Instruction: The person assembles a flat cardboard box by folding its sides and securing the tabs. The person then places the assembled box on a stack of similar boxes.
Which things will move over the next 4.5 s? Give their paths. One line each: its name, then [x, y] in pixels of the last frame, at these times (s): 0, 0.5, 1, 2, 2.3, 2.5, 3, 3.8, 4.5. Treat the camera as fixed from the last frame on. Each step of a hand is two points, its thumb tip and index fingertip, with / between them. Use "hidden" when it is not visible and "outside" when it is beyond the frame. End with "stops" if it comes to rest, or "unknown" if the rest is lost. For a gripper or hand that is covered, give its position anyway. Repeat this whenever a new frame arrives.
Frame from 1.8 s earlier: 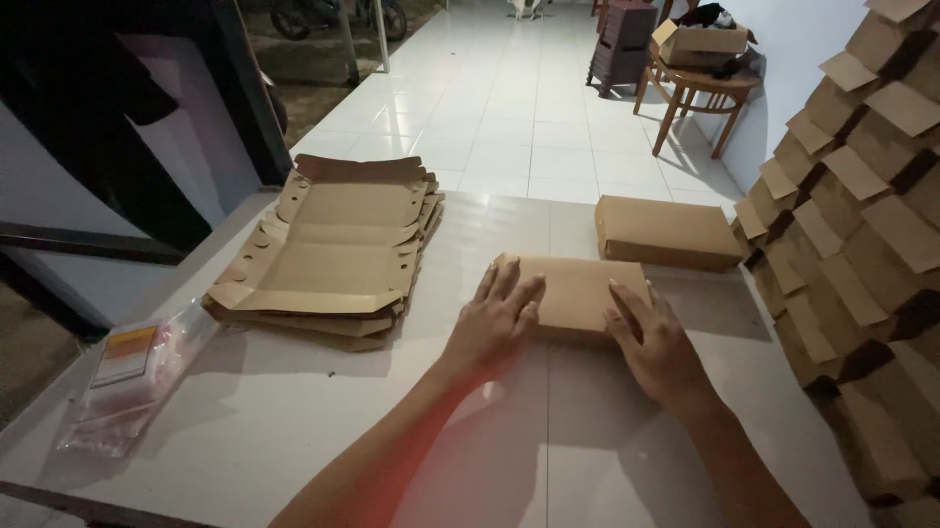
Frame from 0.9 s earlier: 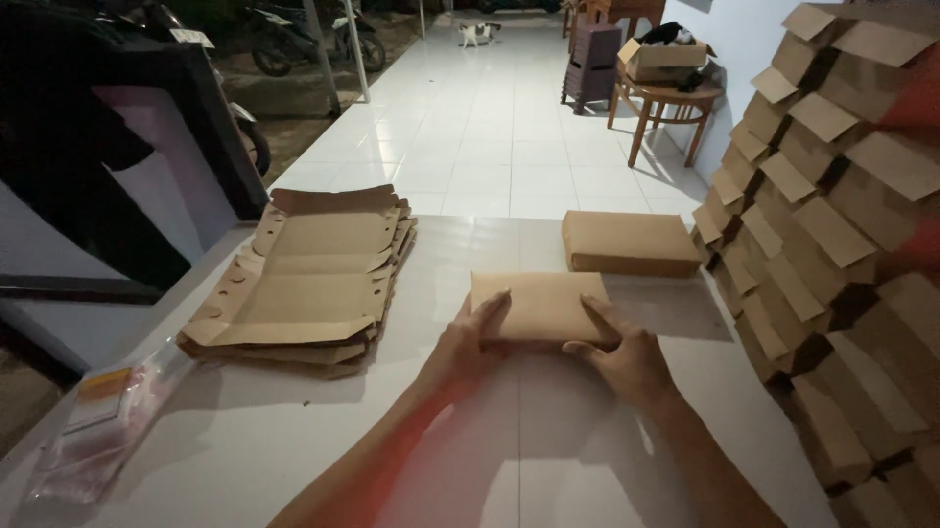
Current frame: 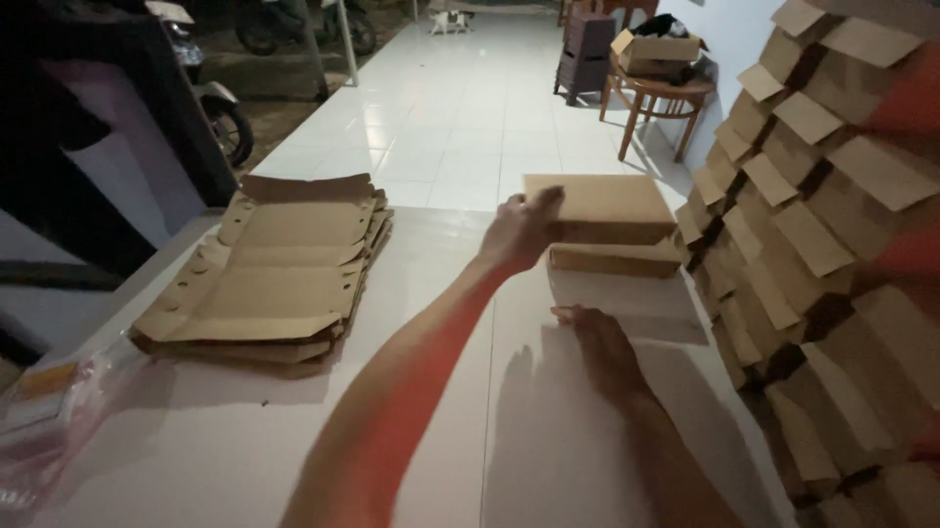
closed brown cardboard box: [598, 207] [621, 218] [611, 224] stops
die-cut cardboard box blank: [270, 261] [270, 261] [270, 261] [258, 257] [253, 250] [250, 258] [218, 257] [205, 240] [267, 326]
die-cut cardboard box blank: hidden hidden hidden hidden hidden hidden [241, 332] [210, 309] [210, 309]
left hand: [574, 231]/[558, 191] [596, 245]/[582, 203] [566, 225]/[542, 180] [228, 316]/[237, 301] [221, 285]/[232, 278] [239, 298]/[232, 286] [177, 264]/[152, 243] [234, 284]/[242, 284] [374, 438]/[342, 380]
right hand: [575, 308]/[556, 312] [568, 308]/[553, 320] [566, 317]/[556, 322] [545, 337]/[539, 332] [548, 334]/[538, 335] [546, 335]/[538, 334] [549, 334]/[541, 332] [546, 328]/[542, 324] [554, 333]/[546, 329]

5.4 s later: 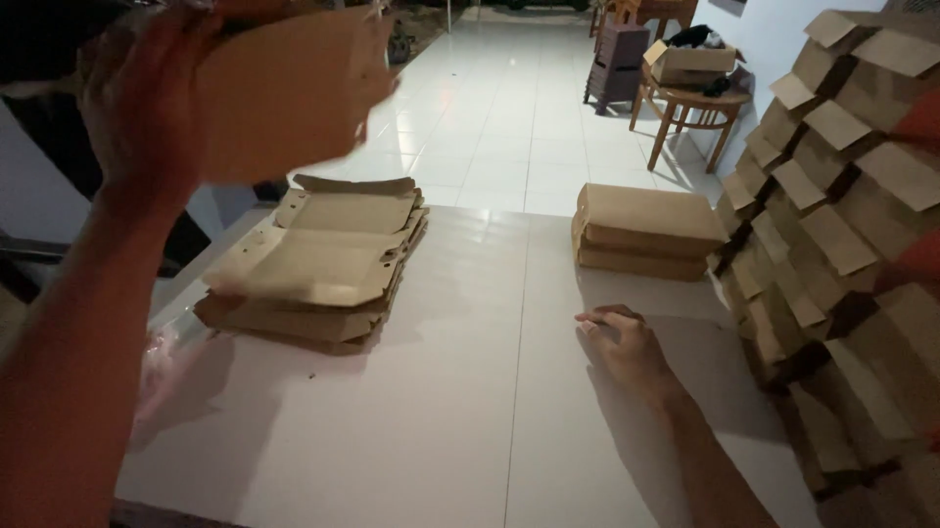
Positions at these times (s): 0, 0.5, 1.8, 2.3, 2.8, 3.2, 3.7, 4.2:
die-cut cardboard box blank: [279, 95] [280, 235] [441, 229] [507, 381] [518, 384] [518, 401] [515, 394] [525, 378]
left hand: [211, 31]/[199, 14] [234, 304]/[266, 283] [435, 330]/[473, 307] [529, 470]/[550, 449] [511, 302]/[503, 266] [510, 320]/[522, 285] [581, 300]/[591, 279] [613, 279]/[602, 277]
right hand: [586, 324]/[578, 320] [585, 324]/[579, 321] [585, 324]/[586, 306] [591, 323]/[599, 312] [586, 340]/[589, 323] [622, 305]/[604, 281] [599, 314]/[597, 281] [630, 295]/[635, 285]

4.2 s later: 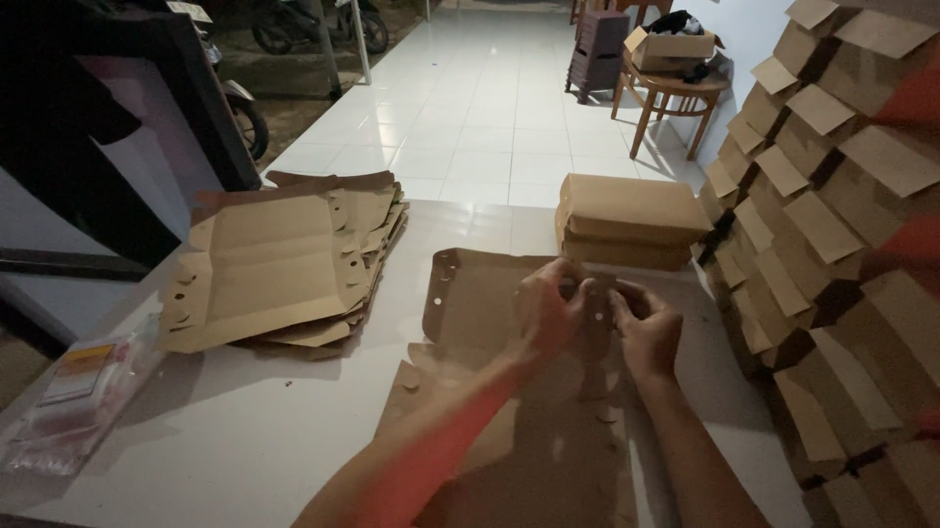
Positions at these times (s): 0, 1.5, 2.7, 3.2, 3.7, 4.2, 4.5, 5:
die-cut cardboard box blank: [507, 384] [521, 396] [524, 397] [531, 391] [537, 401] [554, 398] [557, 402] [555, 407]
left hand: [593, 281]/[583, 279] [601, 305]/[602, 298] [604, 316]/[611, 300] [540, 293]/[544, 263] [485, 298]/[487, 274] [480, 294]/[484, 284] [491, 302]/[498, 290] [494, 304]/[502, 286]
right hand: [611, 296]/[617, 285] [611, 298]/[617, 300] [611, 302]/[612, 302] [608, 317]/[609, 303] [613, 312]/[619, 310] [634, 302]/[637, 289] [606, 316]/[613, 284] [554, 327]/[536, 269]

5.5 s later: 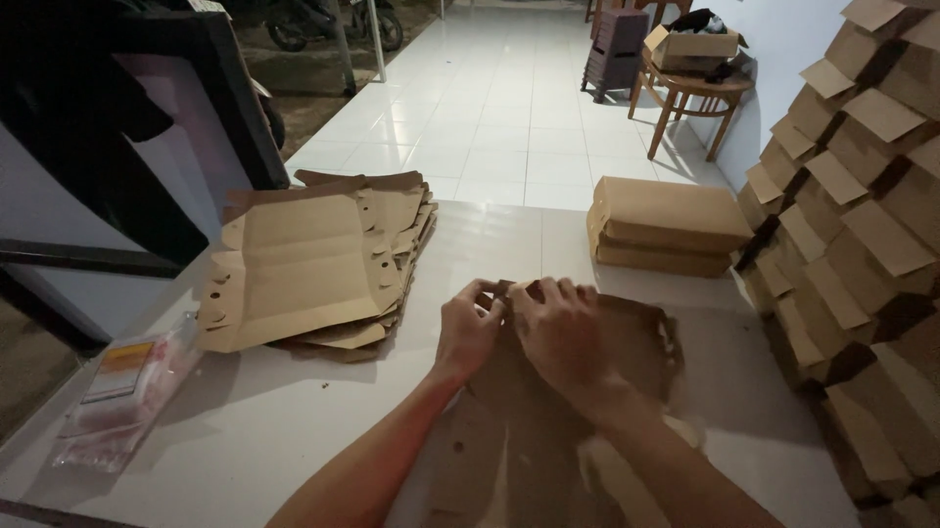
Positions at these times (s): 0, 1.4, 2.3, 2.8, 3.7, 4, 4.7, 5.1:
die-cut cardboard box blank: [566, 418] [604, 396] [606, 394] [604, 391] [600, 384] stops
right hand: [515, 311]/[524, 303] [523, 301]/[523, 293] [513, 292]/[522, 288] [515, 294]/[518, 288] [504, 307]/[500, 287] [506, 301]/[508, 280] [521, 319]/[496, 279] [514, 322]/[494, 281]

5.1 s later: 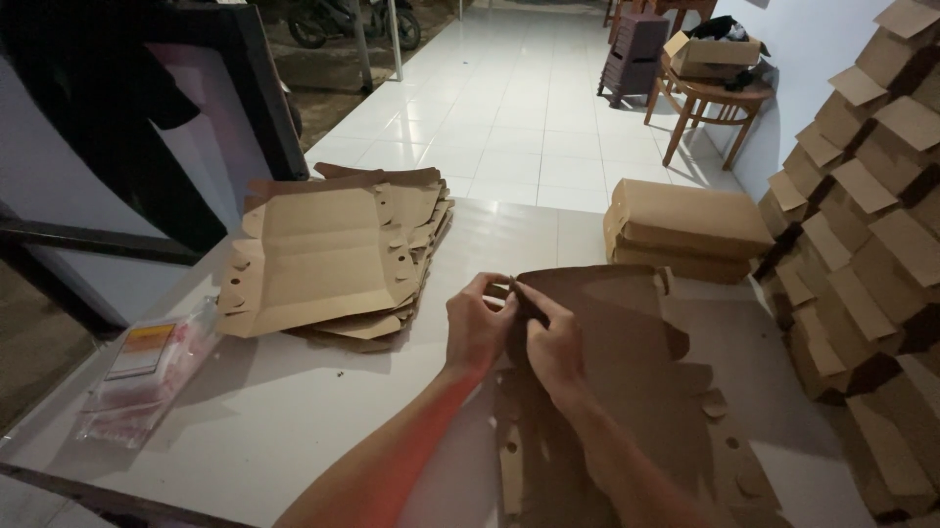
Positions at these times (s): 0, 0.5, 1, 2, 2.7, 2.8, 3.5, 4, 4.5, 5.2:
die-cut cardboard box blank: [617, 392] [617, 381] [572, 396] [573, 405] [570, 409] [564, 411] [565, 413] [556, 402] [553, 367] [541, 327]
left hand: [517, 296]/[513, 282] [513, 286]/[511, 266] [506, 286]/[507, 282] [512, 289]/[512, 286] [507, 286]/[507, 283] [497, 292]/[498, 290] [493, 293]/[497, 306] [485, 302]/[487, 264] [571, 343]/[536, 345] [585, 376]/[572, 327]
right hand: [533, 323]/[514, 282] [523, 305]/[511, 281] [646, 299]/[661, 258] [646, 318]/[660, 314] [641, 314]/[656, 320] [634, 312]/[647, 319] [637, 313]/[647, 319] [659, 318]/[662, 309] [635, 346]/[639, 337] [607, 334]/[618, 334]

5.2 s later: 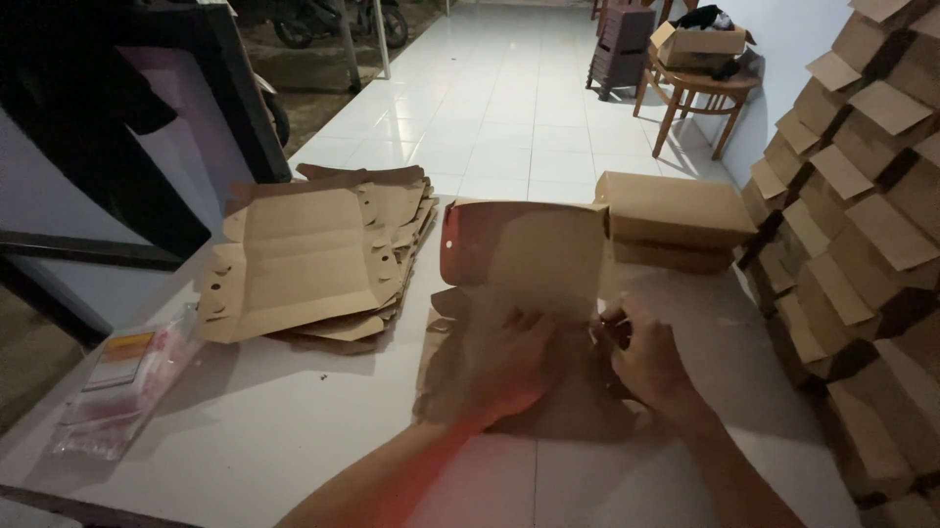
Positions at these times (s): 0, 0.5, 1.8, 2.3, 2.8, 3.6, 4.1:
die-cut cardboard box blank: [526, 315] [478, 326] [484, 321] [493, 324] [503, 325] [509, 312] [521, 309]
left hand: [569, 362]/[556, 315] [551, 310]/[545, 311] [573, 314]/[574, 309] [569, 318]/[587, 314] [580, 334]/[597, 319] [581, 354]/[600, 344] [589, 373]/[604, 311]
right hand: [592, 321]/[603, 321] [558, 339]/[563, 336] [588, 307]/[586, 313] [585, 306]/[586, 314] [610, 299]/[604, 322] [595, 306]/[602, 301] [597, 310]/[612, 295]

